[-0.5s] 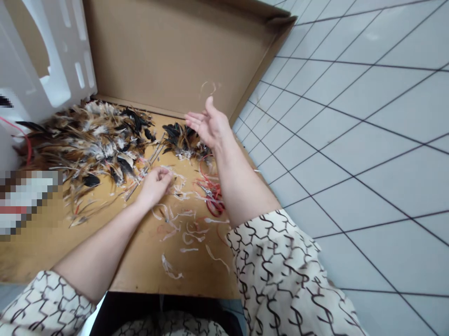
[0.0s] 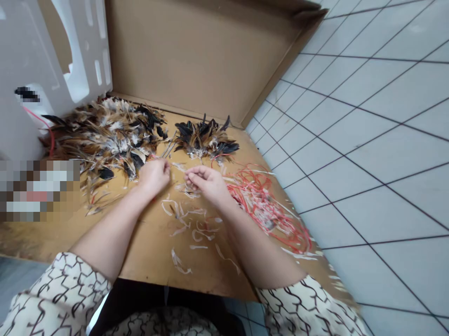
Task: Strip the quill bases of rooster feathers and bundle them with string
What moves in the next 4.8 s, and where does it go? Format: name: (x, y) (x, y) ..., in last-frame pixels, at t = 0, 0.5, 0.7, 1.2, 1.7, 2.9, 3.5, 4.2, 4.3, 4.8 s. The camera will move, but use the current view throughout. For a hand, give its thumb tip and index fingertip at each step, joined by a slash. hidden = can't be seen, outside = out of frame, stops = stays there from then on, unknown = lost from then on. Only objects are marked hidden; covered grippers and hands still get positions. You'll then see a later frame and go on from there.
red-handled scissors: (229, 203) (229, 203) (229, 203) (229, 203) (229, 203) (229, 203) (225, 198) (220, 194) (218, 188) (202, 174)
thin piece of string: (178, 169) (174, 206) (173, 205) (173, 206) (174, 207) (181, 198) hidden hidden hidden hidden
brown, white and black feather bunch: hidden hidden hidden hidden hidden hidden (165, 160) (174, 157) (175, 157) (185, 160)
left hand: (164, 168)/(167, 170) (140, 151)/(133, 136) (141, 154)/(135, 146) (155, 168)/(152, 164) (173, 175)/(173, 171) (167, 165)/(165, 162) (164, 159)/(164, 161) (171, 159)/(171, 163) (171, 159)/(171, 163) (181, 166)/(181, 169)
right hand: (182, 175)/(185, 174) (174, 200)/(176, 203) (174, 202)/(175, 207) (175, 203)/(174, 208) (175, 202)/(175, 204) (182, 194)/(182, 196) (204, 187)/(200, 189) (222, 199)/(224, 199) (216, 193)/(220, 195) (210, 173)/(207, 177)

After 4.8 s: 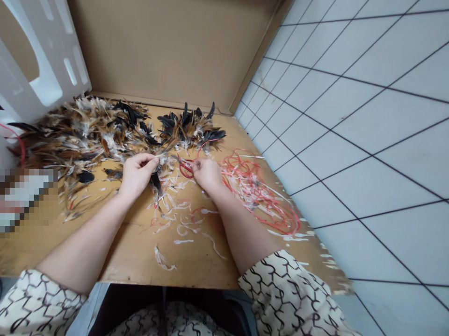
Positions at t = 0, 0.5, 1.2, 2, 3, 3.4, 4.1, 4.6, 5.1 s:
red-handled scissors: (186, 166) (186, 166) hidden hidden (195, 164) stops
brown, white and black feather bunch: (162, 153) (163, 154) (182, 155) (180, 160) (183, 159) (182, 164) (180, 167) stops
left hand: (158, 159)/(159, 162) (160, 160)/(159, 164) (180, 162)/(179, 166) (177, 170)/(176, 173) (182, 172)/(179, 175) (162, 160)/(163, 164) (155, 163)/(155, 165) (168, 171)/(165, 171) (173, 173)/(172, 173)
right hand: (194, 164)/(194, 168) (188, 168)/(191, 168) (178, 160)/(177, 166) (173, 164)/(177, 170) (175, 165)/(178, 170) (178, 167)/(184, 170) (173, 172)/(178, 175) stops

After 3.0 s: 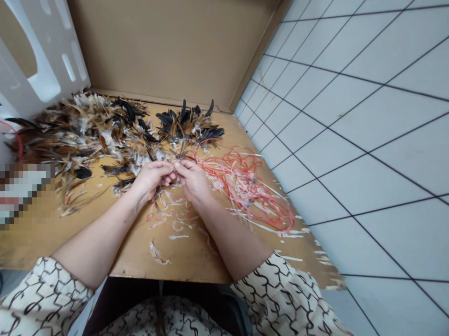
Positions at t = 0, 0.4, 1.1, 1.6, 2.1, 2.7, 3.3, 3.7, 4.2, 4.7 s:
brown, white and black feather bunch: (179, 155) (178, 160) (176, 163) (173, 163) (174, 160) (178, 159) (180, 158) (178, 159) (177, 160) (180, 156)
left hand: (178, 168)/(175, 171) (159, 157)/(160, 160) (152, 159)/(152, 161) (164, 166)/(161, 166) (170, 169)/(168, 169) (169, 168)/(168, 161) (170, 163)/(162, 153) (174, 175)/(171, 162) (177, 178)/(172, 171) (176, 168)/(165, 165)
right hand: (172, 161)/(174, 166) (174, 163)/(180, 166) (169, 168)/(174, 171) (169, 166)/(173, 170) (166, 167)/(170, 172) (174, 163)/(179, 168) (175, 164)/(184, 168) (173, 166)/(181, 169) (171, 167)/(180, 170) (177, 164)/(183, 164)

